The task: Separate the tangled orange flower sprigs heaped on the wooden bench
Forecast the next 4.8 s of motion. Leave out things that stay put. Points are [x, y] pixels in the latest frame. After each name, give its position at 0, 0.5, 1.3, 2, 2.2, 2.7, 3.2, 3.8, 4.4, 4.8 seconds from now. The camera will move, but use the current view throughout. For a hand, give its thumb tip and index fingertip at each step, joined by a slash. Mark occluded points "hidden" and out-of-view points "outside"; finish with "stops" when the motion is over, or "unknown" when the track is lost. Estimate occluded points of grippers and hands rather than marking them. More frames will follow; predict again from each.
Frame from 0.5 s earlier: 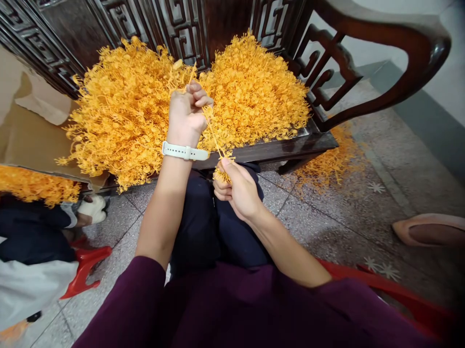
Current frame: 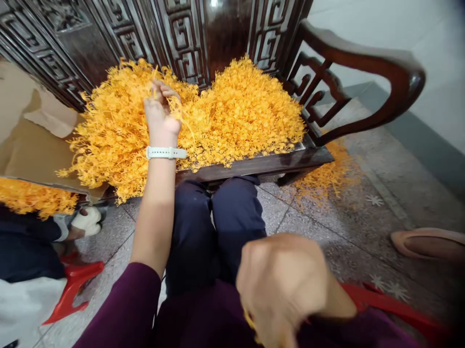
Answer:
orange flower sprig: [169, 99] [186, 110] [190, 113] [195, 114] [192, 115] [136, 103] [166, 104] [183, 85] [187, 101] [191, 95]
left hand: [145, 77]/[155, 78] [175, 83]/[171, 89] [181, 96]/[172, 93] [190, 98]/[189, 95] [188, 101]/[183, 98] [140, 90]/[130, 89] [164, 93]/[156, 93] [188, 70]/[186, 76] [198, 89]/[192, 97] [213, 96]/[205, 97]
right hand: [289, 340]/[274, 305] [263, 53]/[248, 58] [212, 116]/[208, 116] [237, 103]/[231, 113] [235, 112]/[231, 119] [268, 129]/[266, 135] [287, 52]/[255, 87] [213, 115]/[219, 123] [228, 128]/[227, 133] [259, 152]/[244, 153]

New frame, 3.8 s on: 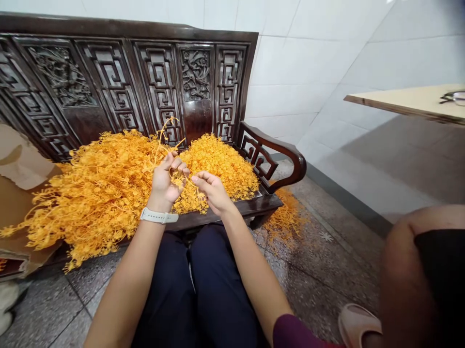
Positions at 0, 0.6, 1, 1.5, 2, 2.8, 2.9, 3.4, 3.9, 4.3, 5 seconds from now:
orange flower sprig: [171, 159] [173, 168] [177, 167] [186, 174] [149, 181] [169, 172] [171, 173] [175, 176] [185, 176] [181, 180] [165, 179]
left hand: [176, 151]/[174, 155] [181, 161]/[177, 165] [192, 167]/[186, 167] [197, 164]/[191, 166] [150, 168]/[144, 170] [173, 160]/[173, 163] [176, 160]/[175, 164] [181, 165]/[180, 168] [189, 168]/[186, 170] [176, 167]/[173, 168] [162, 167]/[162, 169]
right hand: [192, 179]/[196, 183] [202, 187]/[202, 190] [224, 206]/[213, 207] [246, 189]/[245, 191] [382, 279]/[373, 275] [214, 170]/[200, 173] [217, 172]/[191, 176] [196, 181]/[191, 178] [205, 176]/[202, 187] [199, 187]/[200, 199] [257, 206]/[225, 222]

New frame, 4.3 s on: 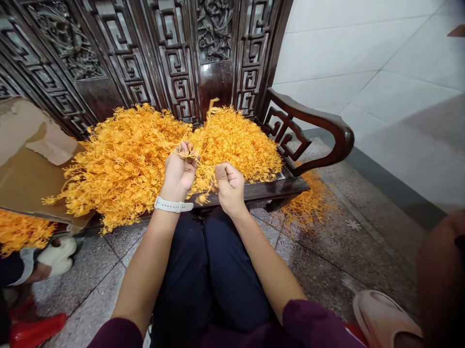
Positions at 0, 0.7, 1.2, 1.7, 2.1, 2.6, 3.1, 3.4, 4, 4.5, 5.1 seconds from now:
orange flower sprig: [196, 157] [179, 156] [178, 151] [177, 153] [170, 147] [181, 152] [171, 156] [180, 158] [184, 158] [169, 158] [170, 160]
left hand: [190, 143]/[187, 144] [175, 143]/[175, 145] [180, 137]/[180, 141] [180, 137]/[179, 143] [169, 143]/[168, 143] [180, 145]/[174, 142] [177, 146]/[171, 150] [176, 143]/[177, 143] [187, 153]/[184, 150] [173, 148]/[168, 150] [169, 150]/[167, 152]
right hand: [217, 164]/[217, 178] [300, 190]/[249, 206] [232, 124]/[234, 131] [264, 97]/[248, 119] [233, 138]/[228, 141] [210, 158]/[211, 159] [257, 156]/[246, 161] [213, 169]/[214, 160] [220, 172]/[221, 180] outside/[300, 286] [250, 149]/[249, 145]

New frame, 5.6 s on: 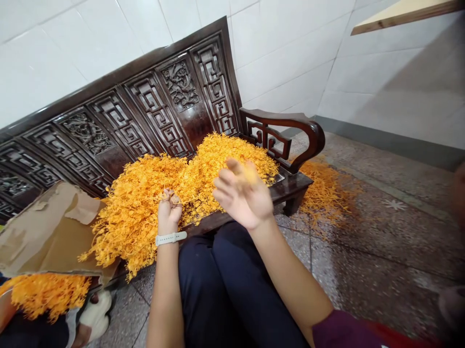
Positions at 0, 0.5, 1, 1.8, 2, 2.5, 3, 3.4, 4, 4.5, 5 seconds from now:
orange flower sprig: [170, 196] [174, 194] [185, 183] [209, 188] [217, 185] [386, 216] hidden hidden hidden hidden hidden
left hand: [171, 188]/[167, 190] [170, 184]/[171, 188] [197, 186]/[202, 189] [211, 194]/[212, 192] [208, 197]/[205, 187] [202, 188]/[206, 186] [207, 191]/[208, 189] [188, 199]/[189, 198] [162, 191]/[149, 179] [160, 193]/[144, 183] [155, 198]/[145, 184]
right hand: [240, 175]/[236, 186] [224, 179]/[222, 180] [206, 191]/[207, 186] [221, 181]/[223, 186] [237, 173]/[236, 183] [325, 182]/[320, 184] [273, 196]/[275, 197] [224, 220]/[223, 226] [174, 197]/[177, 191] [163, 188]/[165, 185] [153, 190]/[163, 185]

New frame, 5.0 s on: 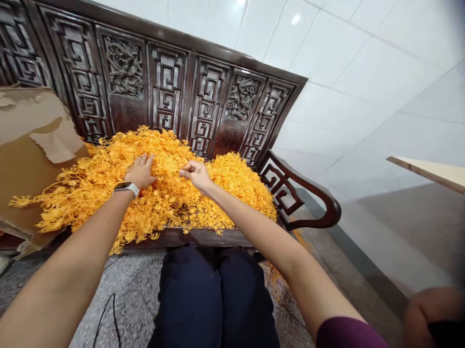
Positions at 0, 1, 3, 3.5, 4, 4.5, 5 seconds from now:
orange flower sprig: [177, 174] [184, 204] [181, 197] [192, 203] [191, 201] [270, 286] [286, 244]
left hand: [155, 176]/[153, 155] [152, 172]/[150, 155] [167, 166]/[179, 174] unknown
right hand: [175, 171]/[184, 172] [201, 213]/[203, 220] [187, 201]/[197, 211] [201, 218]/[212, 231] [196, 222]/[201, 237] [281, 262]/[279, 281] [316, 215]/[306, 209]

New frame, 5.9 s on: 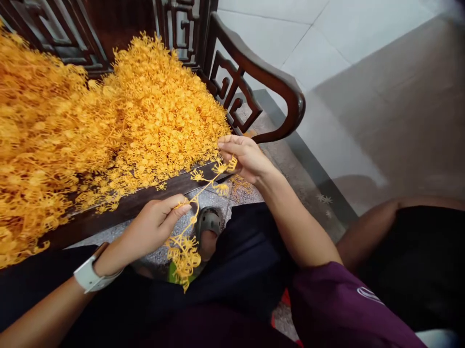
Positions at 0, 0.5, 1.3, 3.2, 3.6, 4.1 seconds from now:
orange flower sprig: [194, 215] [169, 208] [171, 204] [199, 270] [231, 204] outside
left hand: [189, 207]/[179, 221] [165, 186]/[166, 199] [160, 177]/[164, 191] unknown
right hand: [217, 143]/[219, 144] [223, 186]/[222, 188] [182, 142]/[182, 154] [199, 244]/[212, 248] [225, 171]/[231, 197] [165, 319]/[198, 296]

